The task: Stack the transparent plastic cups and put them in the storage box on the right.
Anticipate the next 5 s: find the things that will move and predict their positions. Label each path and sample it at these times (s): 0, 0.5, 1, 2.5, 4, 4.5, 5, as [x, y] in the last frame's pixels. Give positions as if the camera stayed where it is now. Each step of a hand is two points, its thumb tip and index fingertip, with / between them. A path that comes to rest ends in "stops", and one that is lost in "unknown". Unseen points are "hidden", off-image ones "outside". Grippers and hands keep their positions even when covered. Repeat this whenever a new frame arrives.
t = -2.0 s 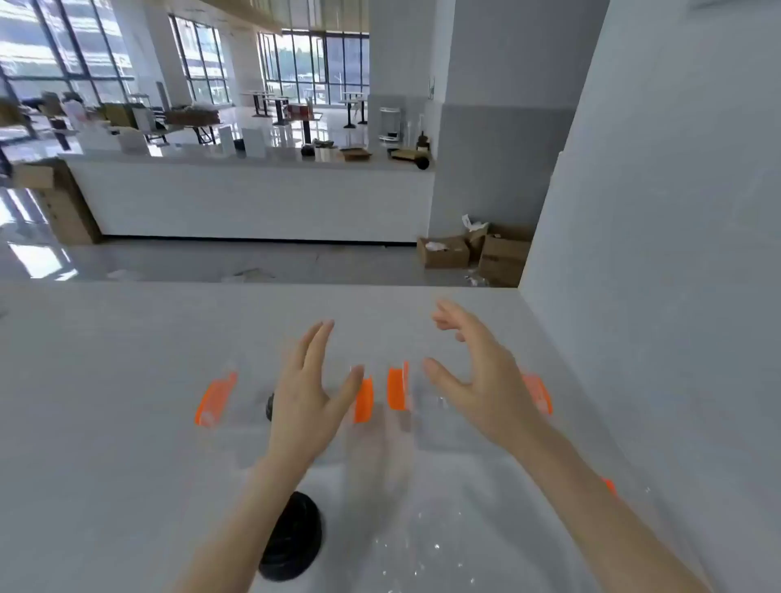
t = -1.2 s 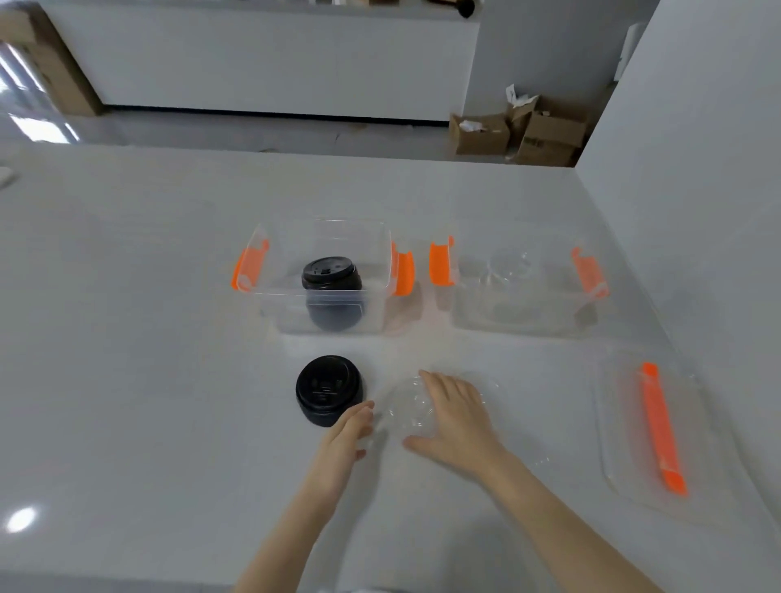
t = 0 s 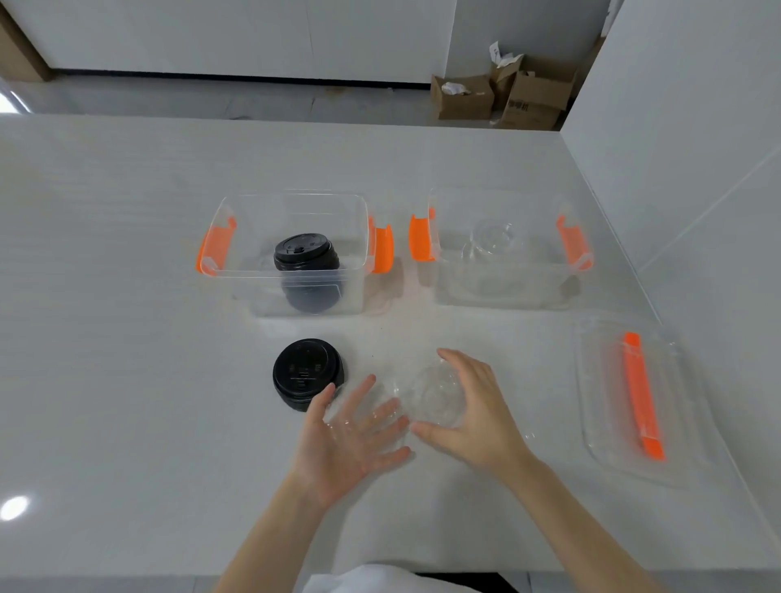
transparent plastic cup: [364, 413] [412, 419] [390, 413] [460, 401] [508, 234] [504, 245] [486, 242]
transparent plastic cup: [434, 395] [421, 414] [389, 410] [459, 398] hidden hidden hidden
transparent plastic cup: hidden [468, 373] [459, 370] [462, 394] hidden hidden hidden
left hand: [344, 383]/[386, 375] [393, 376]/[427, 370] [366, 375]/[400, 368] [426, 362]/[467, 370] [472, 213]/[474, 225] [473, 216]/[464, 221] [409, 202]/[431, 194]
right hand: [409, 427]/[433, 349] [410, 446]/[422, 365] [434, 394]/[462, 338] [442, 445]/[454, 339] [528, 219]/[524, 224] [526, 225]/[526, 229] [521, 195]/[513, 186]

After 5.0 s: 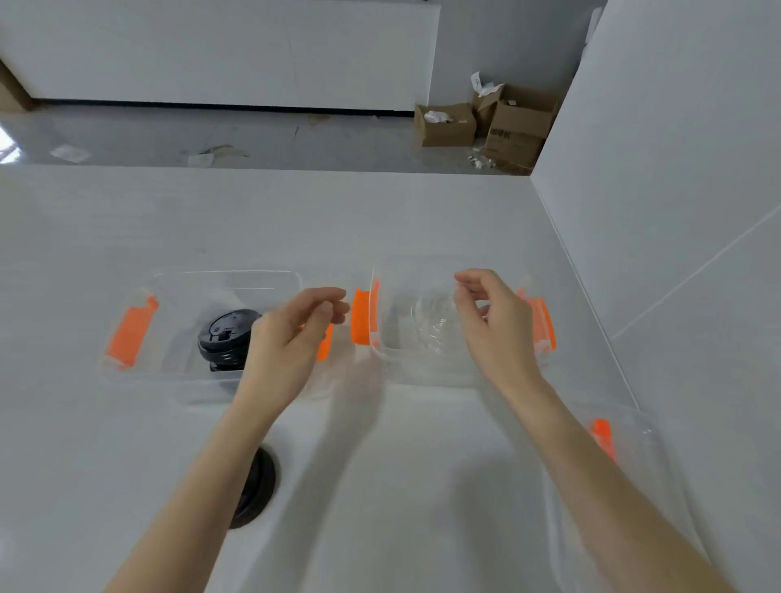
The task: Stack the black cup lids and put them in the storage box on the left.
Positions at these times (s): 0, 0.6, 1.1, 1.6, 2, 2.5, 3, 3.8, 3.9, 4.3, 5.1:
stack of black cup lids: [254, 487] [254, 487] [229, 482] [172, 322] [222, 301] [228, 320] [233, 323] [231, 315] [231, 316] [234, 324] [228, 335]
left hand: [325, 306]/[352, 296] [223, 537]/[191, 452] [226, 532]/[201, 441] [165, 382]/[143, 285] [223, 338]/[201, 280] [212, 351]/[218, 313] [209, 300]/[215, 315] [210, 291]/[215, 299] [210, 292]/[216, 304] [213, 295]/[221, 311] [207, 307]/[218, 325]
right hand: [461, 287]/[454, 274] [255, 526]/[272, 441] [223, 533]/[238, 441] [177, 380]/[176, 286] [223, 338]/[237, 272] [239, 352]/[245, 295] [233, 291]/[254, 316] [230, 289]/[245, 297] [230, 288]/[244, 301] [235, 288]/[254, 308] [231, 300]/[249, 328]

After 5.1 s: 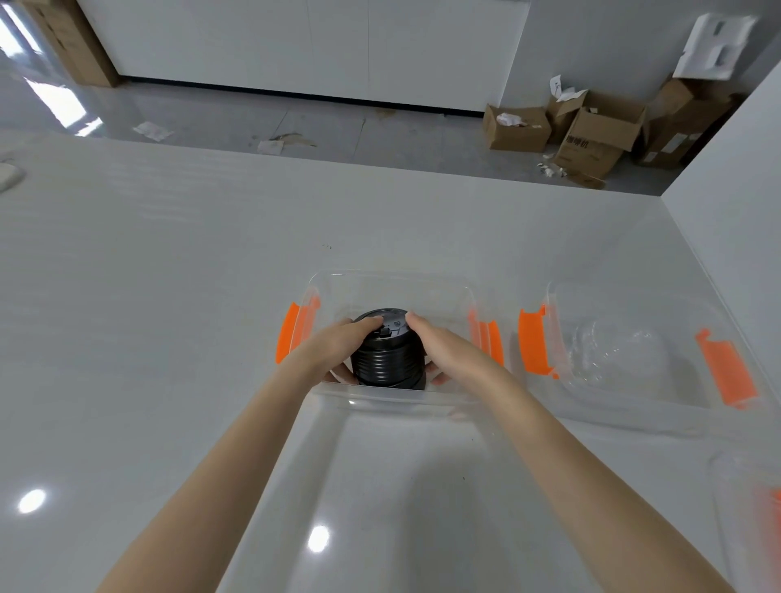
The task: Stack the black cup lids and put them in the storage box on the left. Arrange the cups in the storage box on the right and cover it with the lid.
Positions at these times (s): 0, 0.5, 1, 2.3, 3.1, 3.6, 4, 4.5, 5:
stack of black cup lids: [388, 345] [392, 341] [384, 323] [395, 338] [393, 341] [393, 335] [392, 337] [391, 339] [401, 341]
left hand: [382, 316]/[380, 334] [383, 308]/[377, 327] [377, 295]/[359, 315] [393, 325]/[382, 337] [380, 308]/[386, 330] [376, 312]/[383, 329] [378, 316]/[383, 331] [378, 333]/[381, 332] [415, 269]/[408, 256]
right hand: [405, 310]/[402, 338] [407, 307]/[399, 342] [405, 295]/[406, 314] [409, 320]/[401, 334] [398, 316]/[392, 328] [397, 319]/[395, 326] [406, 316]/[401, 324] [388, 333]/[397, 336] [480, 310]/[465, 306]

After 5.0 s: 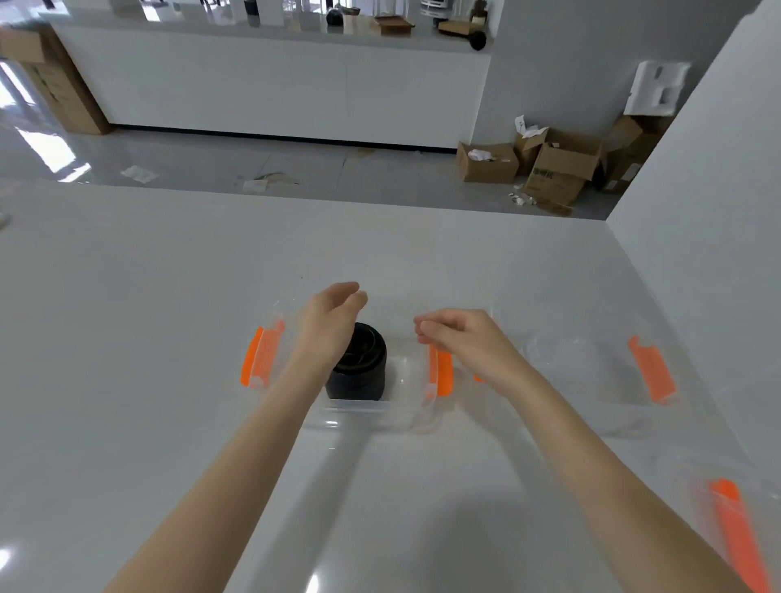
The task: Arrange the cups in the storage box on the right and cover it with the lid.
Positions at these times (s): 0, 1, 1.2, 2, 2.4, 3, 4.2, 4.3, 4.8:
clear box lid with orange handle: [738, 538] [738, 538] [738, 538] [738, 538] [738, 538] [738, 538] [731, 560] [740, 562] [776, 415]
left hand: [361, 291]/[358, 280] [558, 341]/[524, 341] [557, 357]/[545, 356] [533, 372]/[547, 365] [545, 368]/[543, 367] [577, 338]/[549, 326] outside outside outside
right hand: [422, 325]/[411, 323] [591, 344]/[601, 355] [584, 344]/[580, 347] [585, 370]/[573, 369] [576, 370]/[576, 370] [617, 334]/[616, 335] outside outside outside

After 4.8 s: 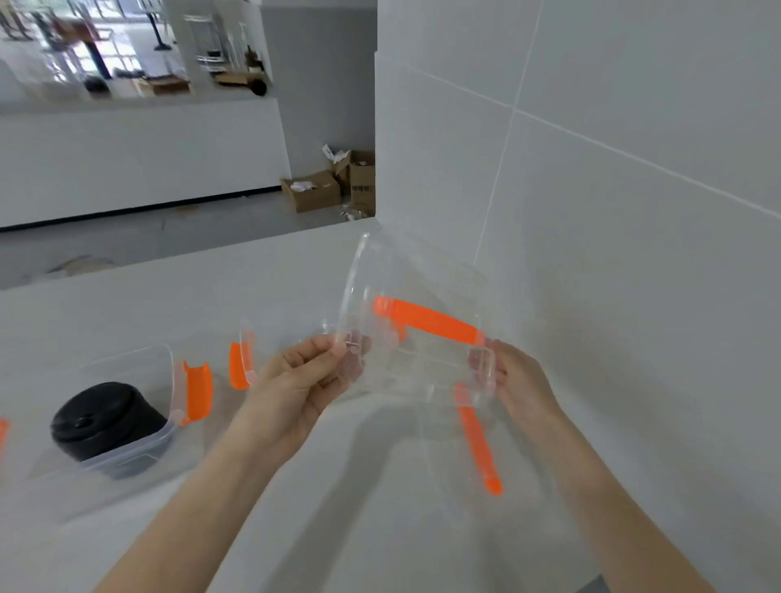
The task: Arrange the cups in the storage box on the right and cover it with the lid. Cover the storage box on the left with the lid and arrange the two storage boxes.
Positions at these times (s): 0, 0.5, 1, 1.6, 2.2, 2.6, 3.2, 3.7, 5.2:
clear box lid with orange handle: [425, 320] [313, 304] [314, 325] [315, 325] stops
clear box lid with orange handle: [478, 440] [478, 440] [478, 440] [478, 440] [478, 440] [478, 440] [478, 440] [472, 426] [71, 407]
left hand: [352, 349]/[364, 346] [240, 343]/[243, 366] [247, 356]/[246, 378] [261, 357]/[256, 357] [247, 362]/[245, 383] [254, 358]/[255, 371] [481, 575]/[471, 565] [444, 519]/[451, 529] outside
right hand: [489, 345]/[480, 350] [380, 282]/[389, 275] [381, 305]/[382, 315] [368, 325]/[379, 327] [386, 320]/[375, 304] [389, 317]/[388, 311] [547, 472]/[539, 470] [536, 446]/[527, 458] [169, 363]/[162, 379]

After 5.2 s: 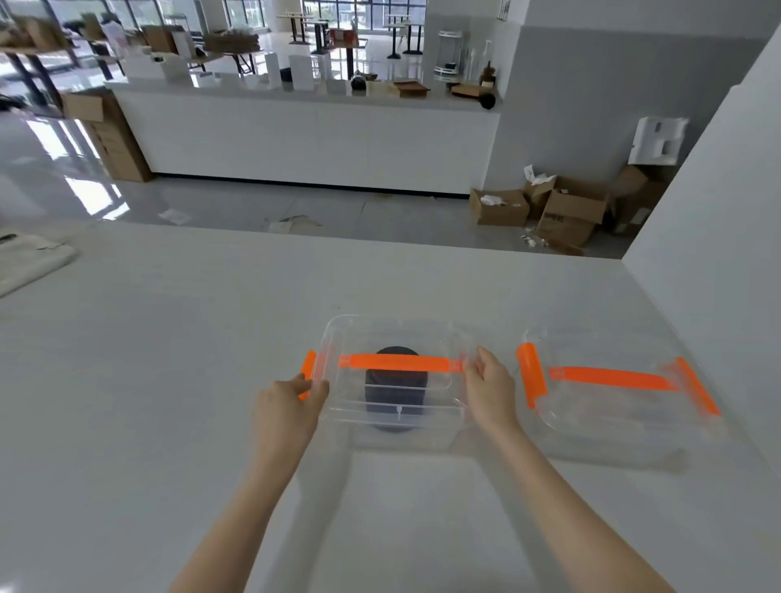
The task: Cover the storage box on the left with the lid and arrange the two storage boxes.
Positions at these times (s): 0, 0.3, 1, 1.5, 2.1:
left hand: [321, 380]/[323, 402] [317, 383]/[319, 401] [325, 389]/[307, 372] [320, 386]/[311, 366] [365, 354]/[335, 318]
right hand: [471, 356]/[468, 369] [464, 359]/[461, 372] [456, 394]/[465, 376] [468, 391]/[462, 377] [487, 358]/[528, 333]

